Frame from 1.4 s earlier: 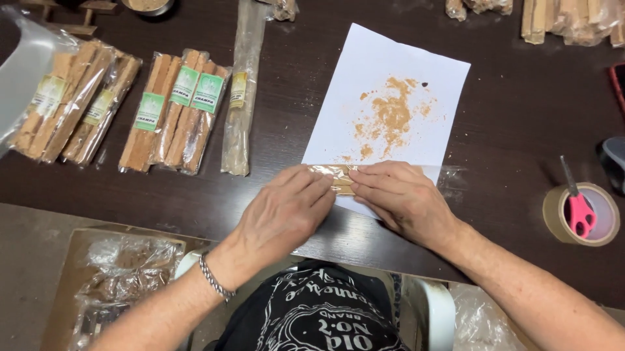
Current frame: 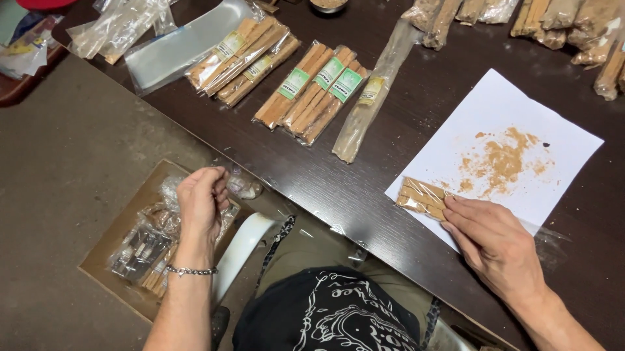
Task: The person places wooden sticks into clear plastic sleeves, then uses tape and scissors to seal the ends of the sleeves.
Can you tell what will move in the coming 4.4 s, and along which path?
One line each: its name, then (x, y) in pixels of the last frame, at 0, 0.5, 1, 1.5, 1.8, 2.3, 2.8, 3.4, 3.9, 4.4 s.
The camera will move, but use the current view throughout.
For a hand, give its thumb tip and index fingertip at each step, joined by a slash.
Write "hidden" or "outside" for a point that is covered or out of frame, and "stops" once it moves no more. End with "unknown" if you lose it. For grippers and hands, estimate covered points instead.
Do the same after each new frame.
clear plastic sleeve of wooden sticks: (452, 209) (455, 210) (464, 212) (462, 213) (463, 213) (464, 213) (461, 213) (466, 212) (463, 212) (460, 214)
small piece of clear tape: (224, 168) (280, 149) (441, 199) hidden hidden hidden hidden hidden hidden hidden
left hand: (224, 171)/(225, 179) (278, 165)/(281, 173) (433, 197)/(424, 205) (427, 193)/(407, 202) (430, 192)/(404, 201) (404, 173)/(399, 163) (391, 225)/(419, 199) (433, 226)/(456, 207) (427, 215)/(454, 213) (427, 212)/(451, 212)
right hand: (443, 229)/(443, 211) (445, 231)/(444, 217) (450, 221)/(446, 215) (449, 223)/(443, 215) (449, 222)/(443, 215) (449, 224)/(443, 215) (448, 223)/(444, 217) (460, 228)/(465, 218) (527, 235)/(527, 232) (547, 259)/(529, 251)

